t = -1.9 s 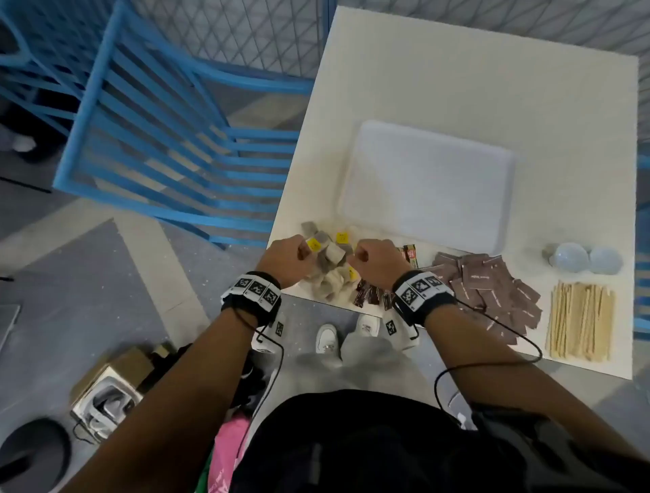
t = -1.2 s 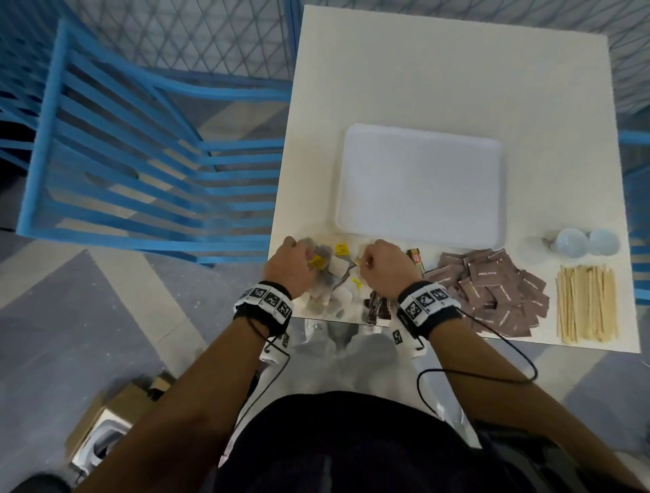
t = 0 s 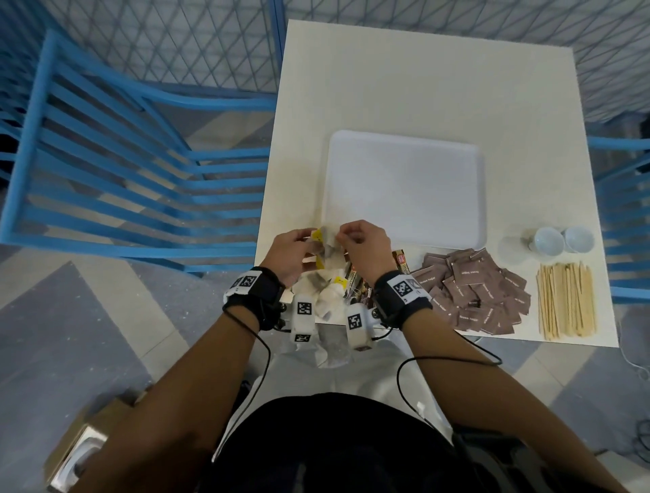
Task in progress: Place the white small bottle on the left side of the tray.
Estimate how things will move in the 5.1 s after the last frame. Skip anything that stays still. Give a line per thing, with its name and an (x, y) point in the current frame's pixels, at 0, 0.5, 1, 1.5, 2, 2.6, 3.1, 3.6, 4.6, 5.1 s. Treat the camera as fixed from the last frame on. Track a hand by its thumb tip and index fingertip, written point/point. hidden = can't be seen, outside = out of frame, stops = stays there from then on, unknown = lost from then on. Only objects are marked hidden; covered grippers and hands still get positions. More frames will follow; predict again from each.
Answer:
white tea bag: (330, 240) (326, 239) (325, 240) (354, 214) (377, 194) (396, 187) (377, 173) (366, 166) (360, 149) (343, 146)
left hand: (320, 253)/(324, 239) (324, 238)/(328, 238) (314, 230)/(314, 218) (333, 200)/(331, 219) (368, 197)/(365, 197) (389, 187)/(388, 184) (377, 168)/(368, 169) (365, 160)/(356, 163) (360, 159)/(360, 172) (339, 176)/(338, 179)
right hand: (342, 235)/(341, 231) (332, 233)/(333, 228) (340, 243)/(339, 235) (363, 211)/(354, 204) (395, 172)/(392, 168) (402, 157)/(397, 155) (382, 179)/(378, 181) (379, 190)/(371, 176) (364, 144)/(365, 145) (347, 144)/(352, 148)

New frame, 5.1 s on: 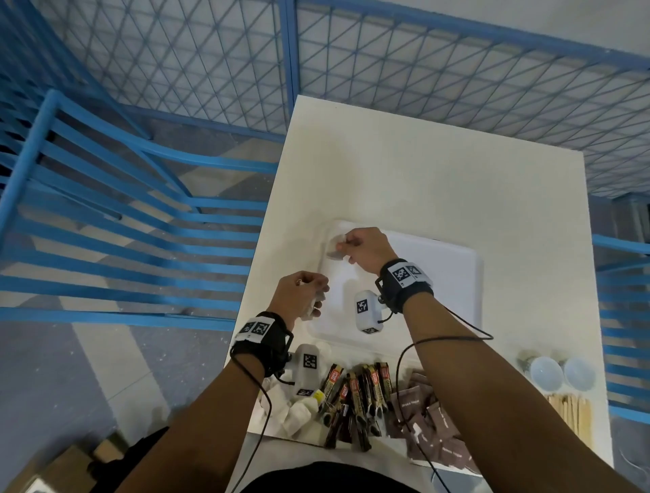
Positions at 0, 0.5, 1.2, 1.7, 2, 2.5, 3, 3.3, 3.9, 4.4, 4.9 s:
white tea bag: (334, 247) (332, 230) stops
tea bag with yellow tag: hidden hidden hidden hidden hidden hidden hidden (308, 276) (313, 267) (321, 276) (317, 266)
left hand: (326, 281)/(324, 284) (320, 288)/(320, 292) (318, 286)/(318, 289) (317, 287)/(316, 289) (314, 294)/(317, 282) (306, 297)/(314, 285) (312, 294)/(315, 281) (312, 280)/(314, 271) (312, 268)/(313, 269) stops
right hand: (338, 245)/(344, 250) (337, 228)/(342, 233) (339, 231)/(340, 235) (330, 235)/(337, 243) (334, 234)/(339, 239) (336, 239)/(338, 241) (336, 238)/(340, 238) (325, 246)/(326, 246) (321, 266)/(327, 257) (322, 268)/(320, 265) (319, 261)/(322, 257)

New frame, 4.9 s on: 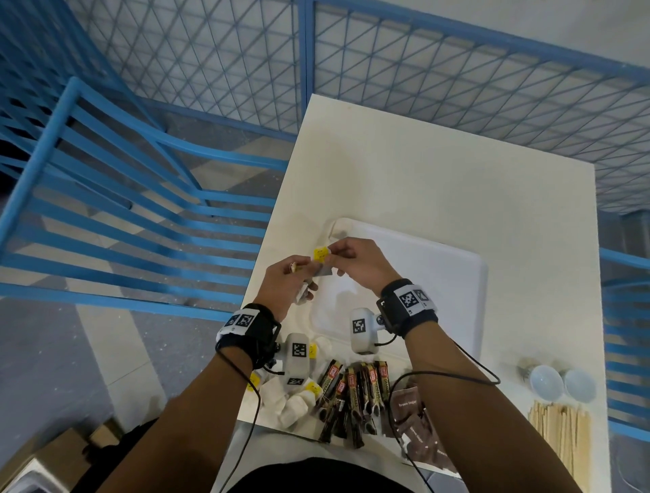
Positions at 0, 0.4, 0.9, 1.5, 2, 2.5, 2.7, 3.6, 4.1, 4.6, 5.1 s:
tea bag with yellow tag: (322, 260) (326, 271) (322, 265) (321, 256) (334, 242) (336, 240) stops
white tea bag: hidden hidden hidden hidden hidden hidden hidden (321, 277) (322, 271) (321, 276) (333, 251)
tea bag with yellow tag: hidden hidden hidden hidden hidden hidden hidden (306, 276) (293, 271) (300, 270) (286, 275)
left hand: (318, 265)/(316, 267) (322, 272)/(322, 272) (319, 267)/(319, 268) (320, 255)/(315, 259) (307, 270)/(307, 270) (308, 269)/(308, 270) (308, 275)/(307, 269) (316, 282)/(317, 271) (301, 271)/(312, 271) (315, 268)/(315, 274) (293, 278)/(300, 278)
right hand: (325, 257)/(328, 253) (323, 252)/(322, 251) (326, 262)/(323, 263) (326, 261)/(326, 264) (325, 246)/(341, 259) (332, 244)/(343, 245) (334, 243)/(346, 243) (324, 268)/(325, 268) (330, 270)/(328, 267) (322, 273)/(328, 272) (338, 256)/(341, 254)

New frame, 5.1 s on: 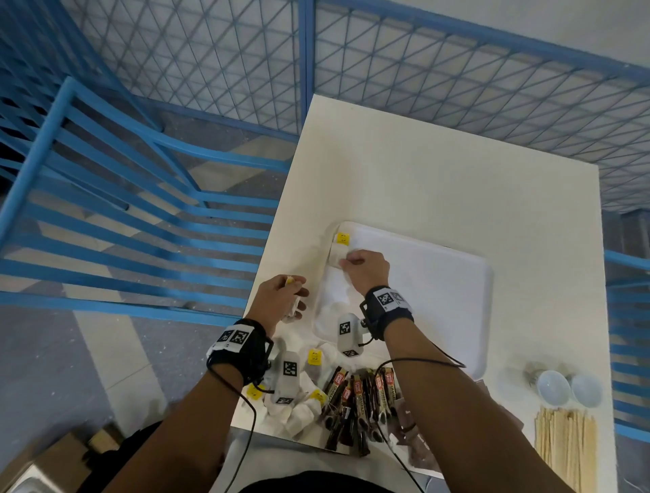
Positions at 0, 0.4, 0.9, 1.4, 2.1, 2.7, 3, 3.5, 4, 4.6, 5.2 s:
tea bag with yellow tag: (290, 281) (292, 277) (298, 281) (315, 283) (323, 284) (320, 279) (317, 273) (317, 272) (317, 274) (319, 271) (329, 278)
left hand: (297, 284)/(305, 284) (298, 285)/(306, 281) (306, 282)/(309, 284) (325, 281)/(321, 286) (324, 283)/(326, 283) (321, 281)/(318, 279) (315, 276)/(312, 270) (312, 268)/(311, 268) (311, 268)/(311, 268) (321, 279)/(322, 280) (319, 283)/(320, 283)
right hand: (343, 260)/(345, 259) (343, 258)/(348, 258) (335, 263)/(335, 261) (323, 274)/(322, 274) (334, 280)/(328, 276) (327, 278)/(326, 281) (323, 274)/(325, 271) (327, 265)/(326, 264) (327, 266)/(325, 264) (325, 269)/(327, 269) (334, 276)/(338, 278)

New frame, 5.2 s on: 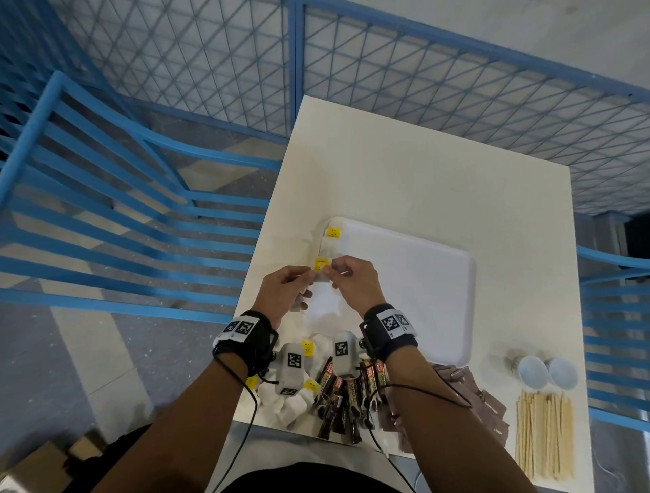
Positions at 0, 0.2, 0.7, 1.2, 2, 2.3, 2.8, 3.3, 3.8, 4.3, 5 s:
tea bag with yellow tag: (321, 269) (327, 265) (325, 260) (325, 257) stops
white tea bag: hidden hidden hidden hidden (320, 281) (319, 282) (329, 278) (324, 289) (321, 298) (322, 267) (325, 265)
left hand: (311, 274)/(312, 274) (299, 292)/(303, 282) (287, 298)/(297, 283) (296, 294)/(297, 276) (309, 284)/(311, 278) (311, 284)/(318, 288) (324, 275)/(326, 282) (322, 280)/(321, 287) (315, 293)/(313, 296) (281, 311)/(294, 295) (285, 308)/(297, 288)
right hand: (326, 268)/(330, 269) (331, 265)/(335, 265) (330, 260)/(334, 259) (336, 258)/(340, 256) (332, 270)/(320, 268) (327, 280)/(321, 271) (333, 273)/(334, 269) (330, 269)/(330, 269) (324, 292)/(330, 297) (328, 269)/(330, 268) (335, 268)/(341, 264)

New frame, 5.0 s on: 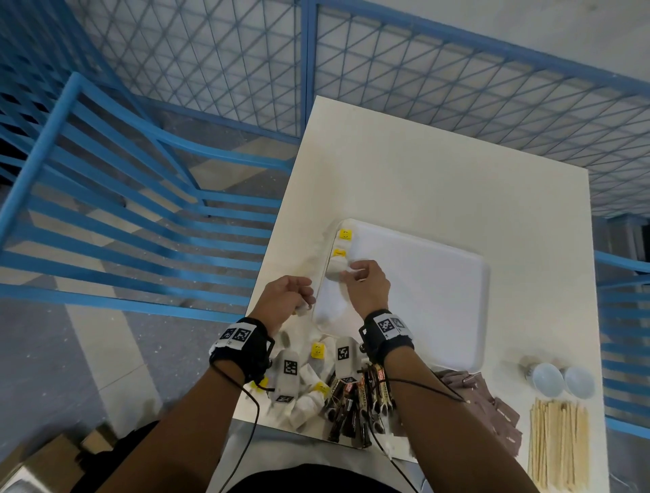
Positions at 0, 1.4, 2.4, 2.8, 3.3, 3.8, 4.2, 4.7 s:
tea bag with yellow tag: (303, 308) (335, 298) (342, 292) (338, 287) (336, 294) stops
left hand: (297, 310)/(309, 290) (325, 297)/(328, 283) (330, 291)/(329, 283) (330, 284)/(329, 280) (334, 286)/(332, 286) (336, 290)/(329, 278) (340, 293)/(332, 278) (338, 297)/(333, 280)
right hand: (347, 271)/(353, 267) (351, 290)/(346, 266) (347, 275)/(340, 283) (341, 280)/(342, 280) (334, 281)/(334, 277) (344, 271)/(342, 269) (340, 276)/(338, 269) (353, 284)/(337, 281)

